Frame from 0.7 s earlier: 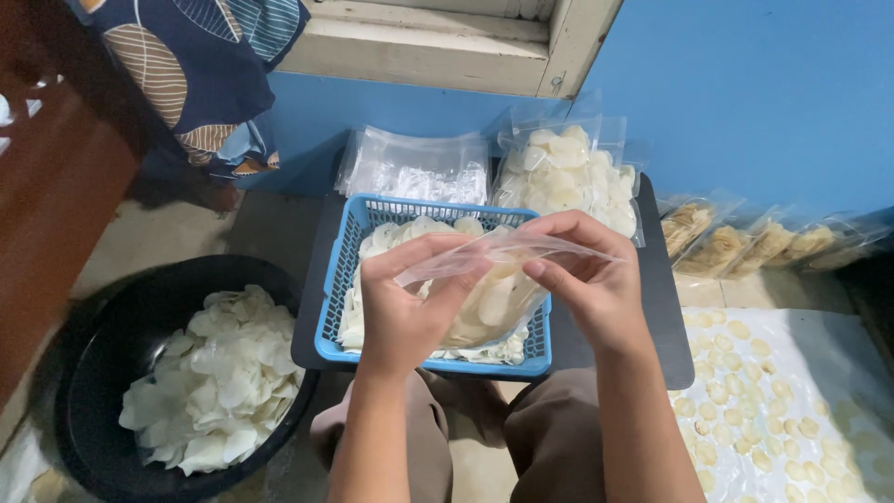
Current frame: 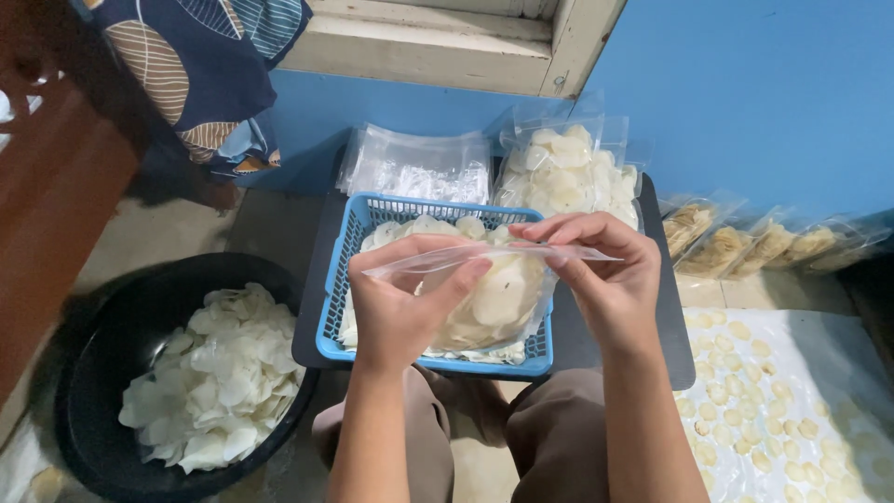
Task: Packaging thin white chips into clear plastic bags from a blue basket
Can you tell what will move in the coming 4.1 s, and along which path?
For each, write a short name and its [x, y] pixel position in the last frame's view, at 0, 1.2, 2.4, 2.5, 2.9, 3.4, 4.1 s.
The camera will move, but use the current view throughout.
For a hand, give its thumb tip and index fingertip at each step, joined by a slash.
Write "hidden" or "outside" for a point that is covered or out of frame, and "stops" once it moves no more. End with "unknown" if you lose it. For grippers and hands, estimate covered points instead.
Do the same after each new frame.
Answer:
left hand: [488, 262]/[476, 254] [502, 266]/[491, 260] [487, 281]/[500, 267] [492, 278]/[500, 262] [469, 262]/[496, 266] [479, 267]/[499, 256] [489, 254]/[498, 265]
right hand: [539, 250]/[553, 248] [514, 262]/[541, 235] [523, 268]/[508, 262] [525, 265]/[510, 259] [529, 263]/[504, 260] [530, 258]/[514, 257] [507, 259]/[501, 260]

